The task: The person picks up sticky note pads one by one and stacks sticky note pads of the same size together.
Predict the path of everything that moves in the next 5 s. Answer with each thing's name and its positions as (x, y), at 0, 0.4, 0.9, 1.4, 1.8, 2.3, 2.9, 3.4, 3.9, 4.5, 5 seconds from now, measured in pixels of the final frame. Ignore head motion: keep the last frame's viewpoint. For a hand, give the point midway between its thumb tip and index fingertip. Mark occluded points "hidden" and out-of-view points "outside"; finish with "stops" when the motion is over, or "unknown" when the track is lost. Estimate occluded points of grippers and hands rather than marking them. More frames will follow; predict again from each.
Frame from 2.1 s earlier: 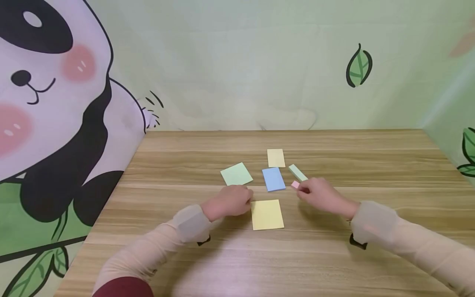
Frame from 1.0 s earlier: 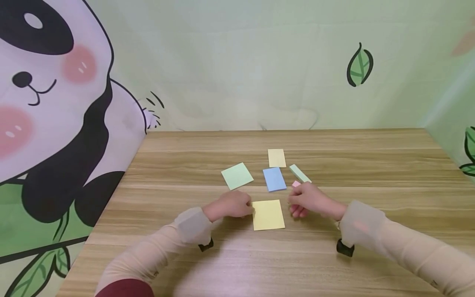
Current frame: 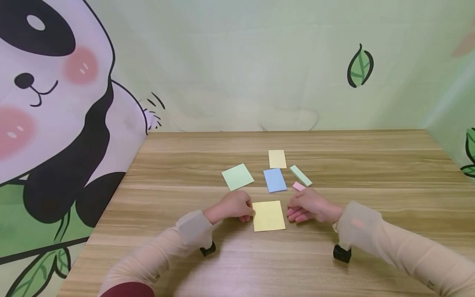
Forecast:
large yellow square sticky note pad: (269, 216) (268, 216) (269, 216) (269, 215) (269, 213) (270, 211) (269, 211) (271, 211) (271, 207) stops
left hand: (248, 209) (249, 209) (251, 209) (251, 206) (252, 203) (251, 200) (251, 205) (251, 205) (251, 203) (252, 202) (247, 197)

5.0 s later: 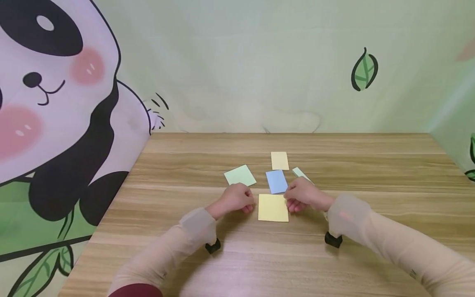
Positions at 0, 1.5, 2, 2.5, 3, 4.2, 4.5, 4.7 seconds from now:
left hand: (249, 198) (229, 189) (228, 189) (229, 189) (229, 190) (229, 183) (230, 180) (226, 180)
right hand: (279, 195) (254, 174) (249, 173) (248, 174) (252, 178) (251, 172) (251, 172) (252, 176)

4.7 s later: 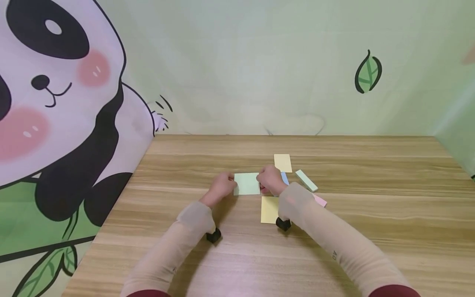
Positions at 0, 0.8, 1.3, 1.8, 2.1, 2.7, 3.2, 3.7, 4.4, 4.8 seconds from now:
left hand: (229, 181) (232, 179) (232, 180) (232, 178) (236, 179) (244, 184) (246, 183) stops
right hand: (255, 177) (257, 178) (257, 178) (259, 178) (264, 183) (270, 195) (269, 201) (271, 199) stops

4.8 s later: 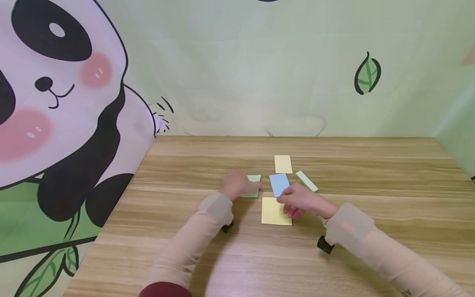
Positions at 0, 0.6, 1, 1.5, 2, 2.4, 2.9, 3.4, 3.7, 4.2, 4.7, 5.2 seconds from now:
large yellow square sticky note pad: (276, 210) (280, 215) (280, 215) (280, 215) (280, 214) (281, 214) stops
light green square sticky note pad: (250, 186) (256, 194) stops
left hand: (249, 184) (245, 185) (250, 186) (252, 193) (254, 199) (256, 202) (256, 205) (257, 207) stops
right hand: (274, 199) (276, 200) (278, 200) (287, 203) (291, 207) (292, 208) (291, 207) (291, 205) (291, 205) (295, 209) stops

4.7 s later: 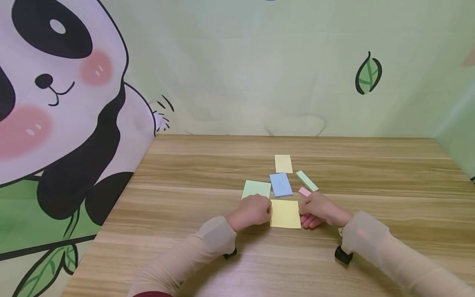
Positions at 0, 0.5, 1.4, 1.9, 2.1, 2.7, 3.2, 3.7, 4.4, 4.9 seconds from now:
left hand: (261, 211) (260, 210) (258, 180) (252, 181) (249, 180) (246, 186) (244, 187) (244, 188) (248, 183) (254, 181)
right hand: (292, 209) (292, 209) (295, 203) (283, 190) (276, 186) (267, 184) (264, 184) (263, 183) (269, 182) (282, 190)

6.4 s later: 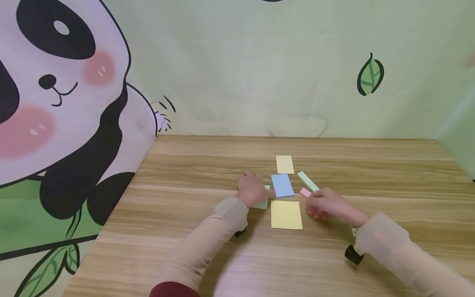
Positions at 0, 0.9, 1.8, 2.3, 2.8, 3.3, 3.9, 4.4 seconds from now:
light green square sticky note pad: (258, 197) (273, 207) (284, 214) stops
left hand: (260, 182) (273, 190) (284, 198) (284, 200) (269, 199) (258, 205) (259, 208) (259, 200)
right hand: (297, 200) (299, 202) (298, 203) (298, 204) (299, 206) (297, 212) (294, 212) (296, 207)

